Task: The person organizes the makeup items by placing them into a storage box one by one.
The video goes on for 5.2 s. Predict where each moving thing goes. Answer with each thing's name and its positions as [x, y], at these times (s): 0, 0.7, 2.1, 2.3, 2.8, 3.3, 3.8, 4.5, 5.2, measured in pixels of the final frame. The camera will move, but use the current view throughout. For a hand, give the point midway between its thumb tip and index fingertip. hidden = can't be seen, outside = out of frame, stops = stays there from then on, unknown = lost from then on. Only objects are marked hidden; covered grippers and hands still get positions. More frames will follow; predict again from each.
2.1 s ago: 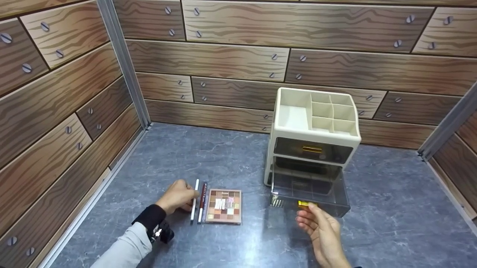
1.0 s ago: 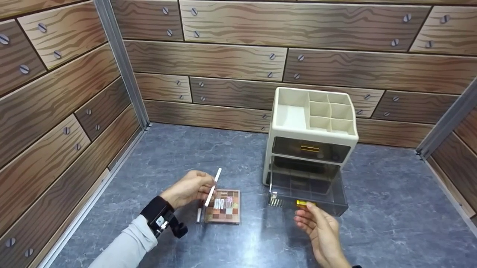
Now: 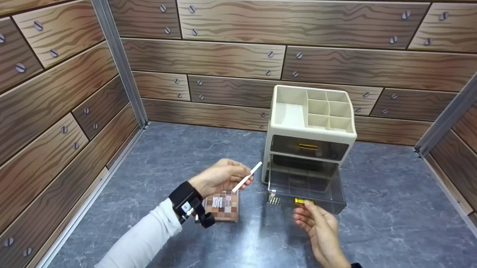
white makeup pencil: [247, 177] [267, 174] [293, 176] [294, 176] [320, 186] stops
left hand: [258, 178] [276, 173] [300, 176] [301, 176] [301, 173] [285, 166] [263, 164] [229, 172] [212, 186]

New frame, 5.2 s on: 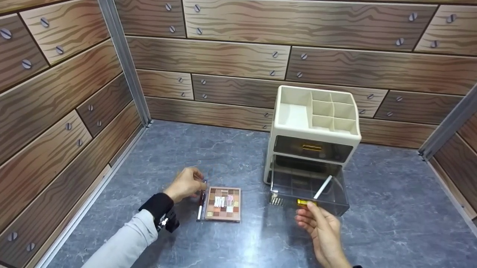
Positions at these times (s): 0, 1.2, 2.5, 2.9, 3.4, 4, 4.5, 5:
red makeup pencil with white cap: [202, 201] [200, 200] [210, 186] [214, 184] [225, 183] [246, 176] [260, 174] [271, 172]
left hand: [214, 186] [209, 196] [220, 182] [224, 181] [236, 180] [257, 173] [271, 171] [281, 169]

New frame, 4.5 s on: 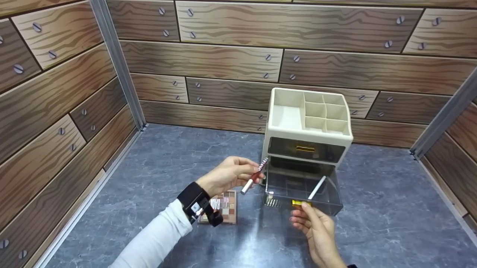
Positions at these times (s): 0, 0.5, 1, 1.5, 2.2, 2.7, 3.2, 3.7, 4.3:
red makeup pencil with white cap: [255, 175] [266, 173] [276, 175] [282, 176] [288, 177] [298, 184] [311, 188] stops
left hand: [266, 172] [276, 170] [286, 174] [292, 175] [296, 176] [304, 180] [301, 172] [280, 163] [246, 169]

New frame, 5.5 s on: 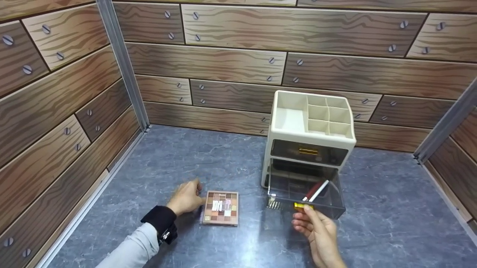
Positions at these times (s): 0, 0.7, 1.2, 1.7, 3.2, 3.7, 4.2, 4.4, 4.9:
lavender makeup pencil: [202, 208] [196, 204] [197, 202] [205, 191] [238, 184] [264, 177] [274, 177] [277, 178] [290, 178]
left hand: [212, 199] [205, 203] [208, 198] [215, 187] [249, 180] [274, 175] [284, 175] [288, 177] [300, 177]

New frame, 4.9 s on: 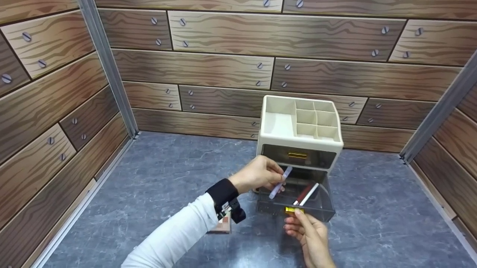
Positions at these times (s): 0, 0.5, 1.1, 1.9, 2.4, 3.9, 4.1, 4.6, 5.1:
left hand: [290, 181] [292, 182] [295, 185] [297, 183] [296, 166] [271, 120] stops
right hand: [298, 213] [299, 212] [298, 212] [298, 213] [299, 212] [297, 211] [299, 211] [299, 205] [298, 198]

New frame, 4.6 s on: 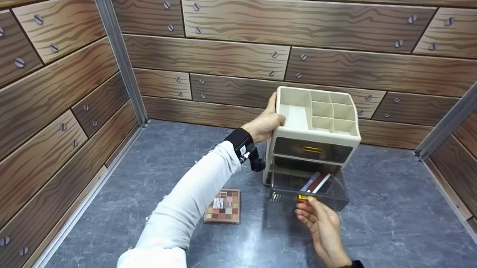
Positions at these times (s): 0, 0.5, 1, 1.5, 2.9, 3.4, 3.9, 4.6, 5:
smoky clear drawer with gold handle: [307, 187] [306, 184] [306, 177] [306, 173] [305, 167] stops
smoky clear drawer with gold handle: hidden hidden hidden [292, 184] [299, 181] [298, 182] [298, 183] [299, 191] [299, 193]
right hand: [311, 200] [310, 193] [309, 184] [309, 176] [302, 181] [300, 183] [300, 186] [300, 197] [301, 202]

